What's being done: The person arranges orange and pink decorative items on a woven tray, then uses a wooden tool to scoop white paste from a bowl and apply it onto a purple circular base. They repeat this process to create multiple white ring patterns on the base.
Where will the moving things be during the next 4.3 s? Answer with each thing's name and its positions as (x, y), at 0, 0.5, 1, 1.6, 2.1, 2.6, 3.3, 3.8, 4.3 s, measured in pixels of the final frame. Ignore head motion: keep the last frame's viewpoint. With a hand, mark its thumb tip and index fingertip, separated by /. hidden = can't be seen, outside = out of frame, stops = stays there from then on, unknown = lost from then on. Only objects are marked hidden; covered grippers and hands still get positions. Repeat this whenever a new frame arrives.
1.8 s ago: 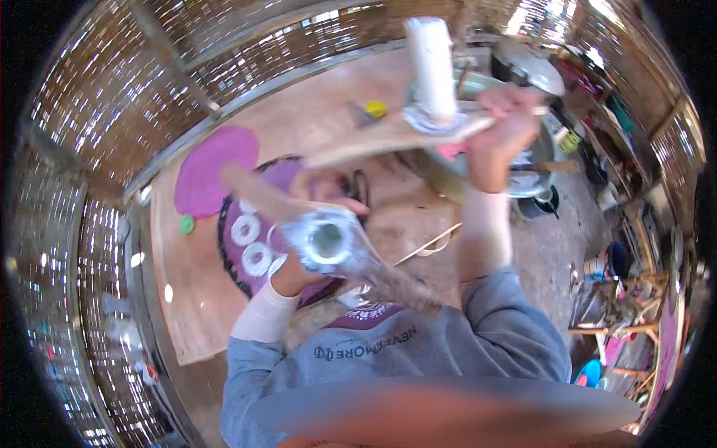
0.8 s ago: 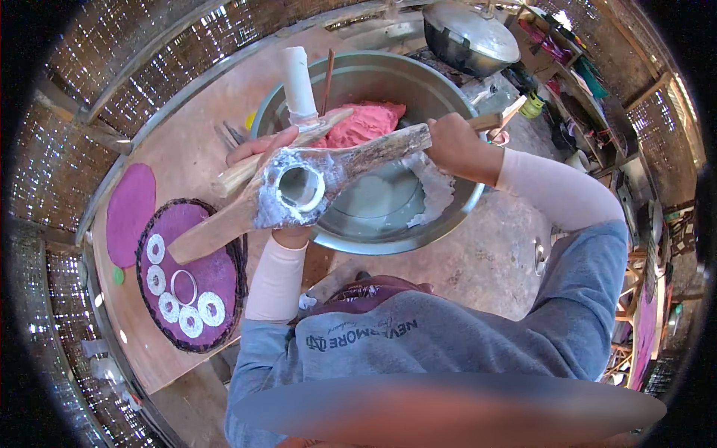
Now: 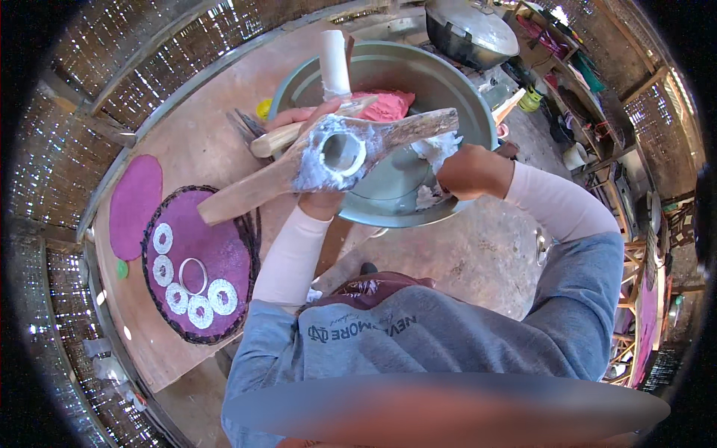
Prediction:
wooden-handled brass press barrel: (339, 152) (230, 163) (207, 189) (191, 170) (87, 257) (104, 330) (168, 318) (204, 306) (160, 270)
wooden-handled white plunger: (335, 99) (178, 118) (157, 150) (147, 152) (161, 198) (180, 333) (163, 305) (192, 292) (151, 247)
wooden-handled spatula: (466, 145) (403, 183) (211, 243) (241, 237) (499, 150) (473, 157) stops
left hand: (354, 128)/(332, 106) (221, 152)/(200, 138) (201, 185)/(185, 164) (183, 172)/(181, 147) (97, 234)/(92, 204) (127, 333)/(103, 308) (184, 320)/(169, 304) (217, 309)/(208, 301) (173, 282)/(157, 259)
right hand: (460, 185)/(458, 183) (460, 199)/(440, 174) (290, 230)/(266, 213) (303, 239)/(289, 219) (460, 142)/(465, 142) (183, 269)/(150, 333) (170, 325)/(139, 260) (200, 316)/(178, 260) (158, 268)/(184, 268)

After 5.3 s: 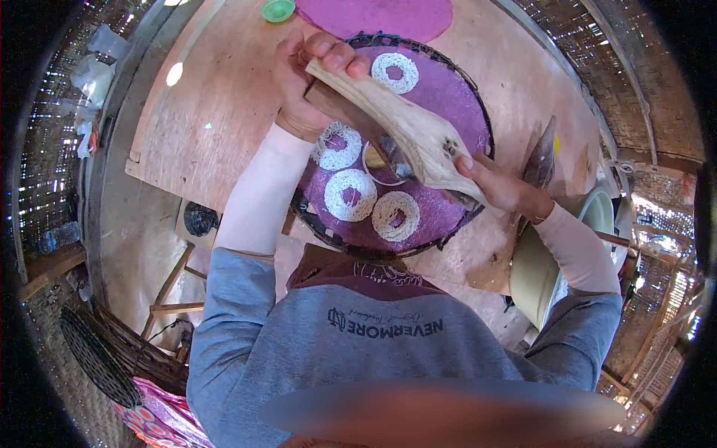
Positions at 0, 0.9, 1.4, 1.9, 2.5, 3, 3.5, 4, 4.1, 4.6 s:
wooden-handled brass press barrel: (381, 149) (373, 155) (384, 109) (327, 92) (420, 55) (428, 92) (425, 109) (373, 60) (385, 83) (385, 1)
wooden-handled white plunger: (417, 137) (402, 145) (434, 114) (344, 49) (479, 56) (453, 82) (451, 93) (423, 82) (424, 90) (446, 54)
thin white ring mold: (387, 161) (387, 161) (387, 161) (389, 157) (417, 116) stops
left hand: (289, 37)/(306, 55) (286, 51)/(293, 72) (420, 150)/(427, 96) (368, 104)/(349, 57) (449, 92)/(442, 34) outside/(376, 1) (371, 10)/(370, 27) outside/(342, 19) (346, 10)/(343, 29) (446, 89)/(451, 45)
right hand: (457, 156)/(444, 188) (438, 163)/(459, 199) (494, 140)/(450, 165) (387, 182)/(406, 123) (526, 128)/(481, 120) (481, 98)/(470, 141) (479, 110)/(482, 157) (451, 107)/(472, 147) (453, 112)/(478, 153) (504, 101)/(467, 103)

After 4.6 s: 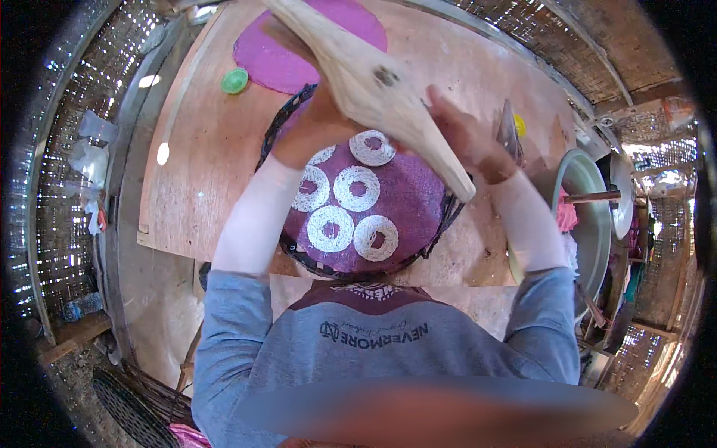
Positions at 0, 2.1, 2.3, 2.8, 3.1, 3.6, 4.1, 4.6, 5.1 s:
wooden-handled brass press barrel: (308, 58) (179, 301) (160, 322) (188, 319) (211, 305) (311, 299) (378, 278) (517, 338) (576, 290)
wooden-handled white plunger: (372, 85) (157, 299) (136, 324) (166, 312) (211, 279) (379, 323) (473, 380) (600, 232) (612, 251)
woven tray with purple liner: (363, 181) (397, 218) (442, 193) (398, 200) (384, 206) stops
left hand: (381, 116)/(374, 76) (182, 291)/(169, 286) (158, 313)/(159, 313) (192, 304)/(181, 299) (247, 277)/(222, 263) (400, 328)/(421, 312) (357, 307)/(375, 277) (568, 289)/(574, 286) (587, 266)/(606, 264)
right hand: (429, 110)/(405, 121) (495, 213)/(485, 203) (543, 237)/(530, 220) (447, 244)/(446, 232) (431, 258)/(423, 256) (518, 240)/(490, 232) (495, 358)/(538, 328) (611, 230)/(600, 220) (576, 287)/(574, 287)

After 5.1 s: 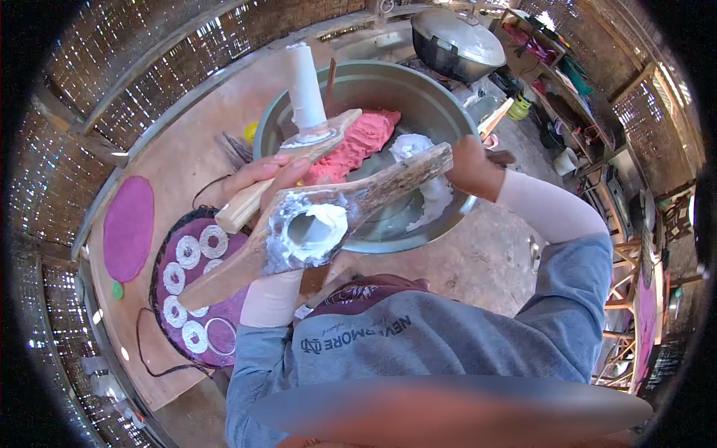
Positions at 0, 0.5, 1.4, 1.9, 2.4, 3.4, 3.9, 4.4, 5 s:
wooden-handled brass press barrel: (307, 228) (324, 221) (201, 211) (197, 241) (149, 245) (87, 322) (96, 329) (162, 367) (173, 339)
wooden-handled white plunger: (310, 132) (325, 142) (170, 150) (140, 218) (110, 234) (147, 262) (178, 353) (160, 352) (164, 319)
wooden-handled spatula: (499, 158) (485, 141) (402, 204) (162, 319) (134, 324) (484, 149) (457, 167) stops
left hand: (317, 182)/(297, 163) (310, 180)/(307, 168) (186, 192)/(167, 180) (198, 243)/(182, 226) (155, 233)/(137, 235) (98, 311)/(77, 278) (103, 341)/(89, 300) (181, 367)/(158, 348) (189, 350)/(162, 318)
right hand: (455, 166)/(457, 167) (441, 174)/(442, 174) (447, 204)/(436, 192) (242, 257)/(234, 243) (230, 266)/(227, 248) (441, 145)/(445, 145) (181, 300)/(154, 356) (169, 376)/(130, 298) (180, 349)/(199, 331)

